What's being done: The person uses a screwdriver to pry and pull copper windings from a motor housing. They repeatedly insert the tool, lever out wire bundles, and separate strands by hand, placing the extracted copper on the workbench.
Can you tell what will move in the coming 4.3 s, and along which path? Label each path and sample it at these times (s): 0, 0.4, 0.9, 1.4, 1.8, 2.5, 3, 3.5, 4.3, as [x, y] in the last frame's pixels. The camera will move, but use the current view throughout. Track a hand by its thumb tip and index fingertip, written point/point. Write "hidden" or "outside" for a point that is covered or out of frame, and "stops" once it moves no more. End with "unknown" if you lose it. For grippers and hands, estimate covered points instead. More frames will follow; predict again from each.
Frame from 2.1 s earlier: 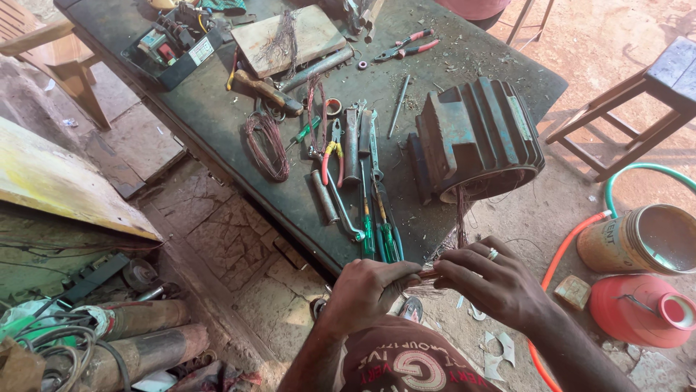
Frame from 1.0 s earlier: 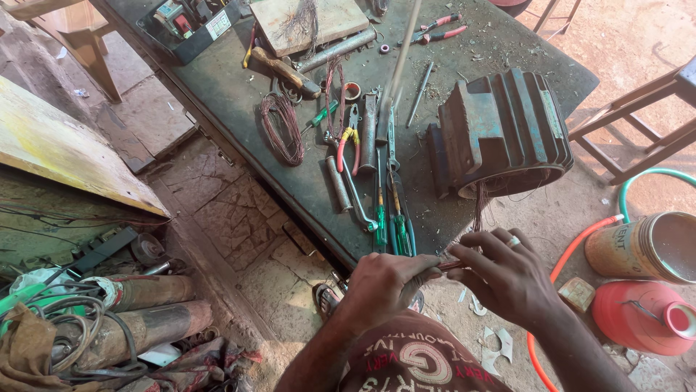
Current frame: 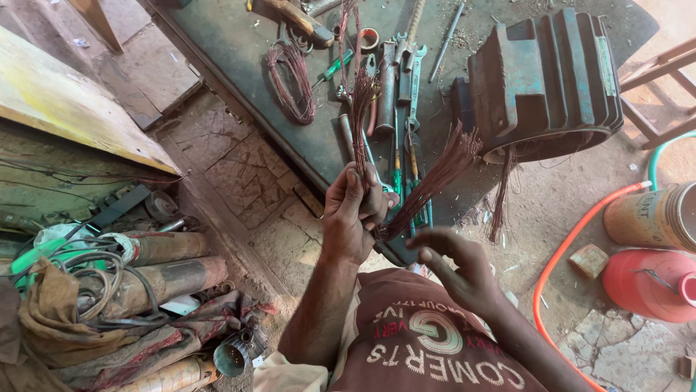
bent bundle of copper wire strands: [381, 196] [396, 201] [408, 211] [406, 210] [411, 206] [366, 144] [375, 165] [423, 186] [395, 169]
left hand: [349, 177]/[376, 187] [370, 184]/[393, 194] [371, 185]/[396, 198] [373, 175]/[393, 190] [380, 188]/[413, 171] [330, 180]/[332, 163] [350, 198]/[351, 182] [386, 217]/[385, 209] [367, 202]/[358, 200]
right hand: [428, 254]/[421, 239] [454, 217]/[446, 211] [443, 227]/[448, 200] [435, 223]/[440, 195] [457, 212]/[459, 200] [425, 223]/[418, 210] [449, 207]/[463, 179] [431, 188]/[428, 186] [420, 223]/[416, 204]

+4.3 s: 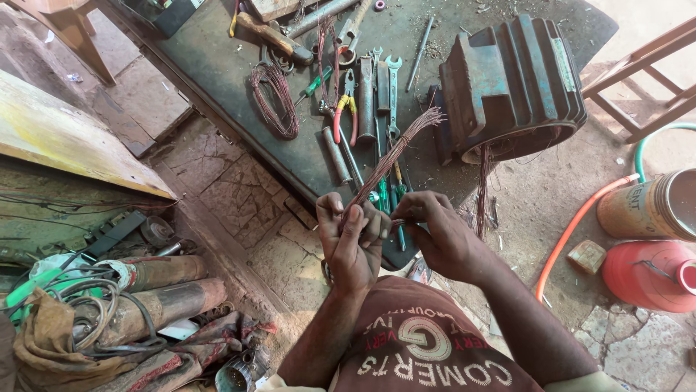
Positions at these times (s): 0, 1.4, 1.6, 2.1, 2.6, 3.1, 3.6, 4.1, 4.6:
bent bundle of copper wire strands: [378, 176] [402, 180] [385, 174] [408, 185] [383, 165] [399, 187] [394, 171] [397, 167] [372, 166]
left hand: [352, 209]/[344, 208] [382, 215]/[367, 215] [367, 210]/[356, 210] [386, 213]/[373, 209] [351, 213]/[346, 207] [368, 220]/[363, 206] [352, 211]/[354, 188] [350, 216]/[362, 186] [371, 203]/[362, 165]
right hand: [406, 227]/[400, 209] [409, 232]/[405, 221] [402, 231]/[405, 214] [418, 208]/[422, 207] [397, 225]/[401, 214] [403, 244]/[400, 230] [398, 227]/[402, 222] [403, 231]/[404, 219] [429, 225]/[431, 211]

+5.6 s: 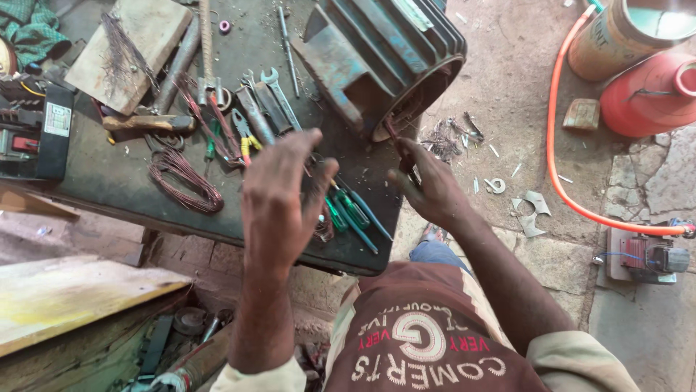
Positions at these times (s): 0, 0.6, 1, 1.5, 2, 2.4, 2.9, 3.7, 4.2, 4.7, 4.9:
finned blue-grey motor housing: [381, 57] [428, 48] [436, 46] [432, 42] [430, 48] [427, 54] [422, 55] [418, 57] [408, 59] [402, 38] [393, 39]
left hand: [334, 165]/[315, 135] [401, 25]/[376, 6] [405, 21]/[383, 10] [405, 22]/[387, 5] [403, 26]/[382, 7] [407, 32]/[386, 10] [402, 34]/[381, 13] [397, 34]/outside [379, 23]/outside [353, 23]/outside [343, 35]/outside
right hand: [391, 175]/[403, 143] [413, 127]/[417, 124] [412, 141]/[408, 152] [448, 198]/[451, 210] [463, 169]/[460, 153] [409, 122]/[395, 98] [436, 160]/[440, 160] [519, 143]/[512, 122] [501, 91]/[502, 71] [494, 8]/[468, 0] outside

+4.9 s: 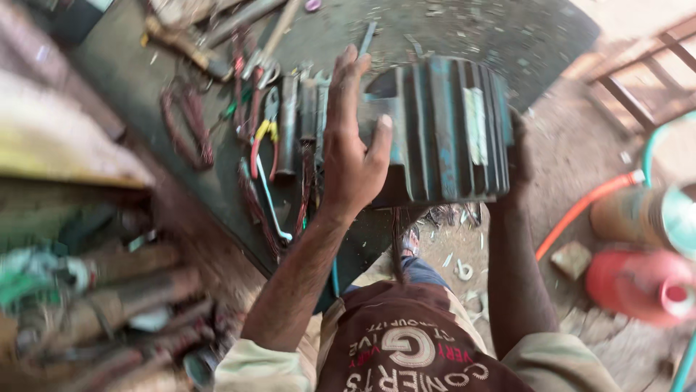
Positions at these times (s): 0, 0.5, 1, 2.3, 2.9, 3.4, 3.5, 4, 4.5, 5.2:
finned blue-grey motor housing: [435, 133] [454, 137] [494, 134] [383, 146] [376, 142] [382, 150] [381, 153] [378, 151] [382, 142] [374, 149]
left hand: [382, 120]/[365, 70] [407, 153]/[372, 103] [403, 156]/[385, 112] [354, 153]/[325, 109] [353, 157]/[310, 121] [360, 149]/[316, 106] [362, 143]/[315, 104] [422, 117]/[394, 70] [447, 143]/[428, 99] [417, 172]/[442, 143]
right hand: [530, 140]/[508, 109] [539, 97]/[501, 78] [640, 98]/[578, 72] [451, 165]/[440, 118] [426, 216]/[424, 210] [537, 183]/[590, 151] [564, 187]/[594, 169] [401, 227]/[420, 186] [407, 192]/[412, 195] [383, 215]/[384, 216]

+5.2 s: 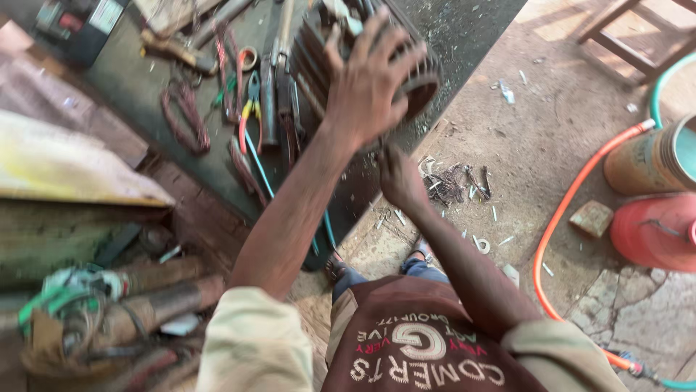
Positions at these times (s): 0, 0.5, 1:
finned blue-grey motor housing: [364, 71] [366, 109] [347, 104]
left hand: [407, 90]/[425, 49] [442, 103]/[461, 72] [436, 102]/[424, 88]
right hand: [383, 157]/[384, 161] [362, 197]/[369, 180] [313, 206]/[321, 181]

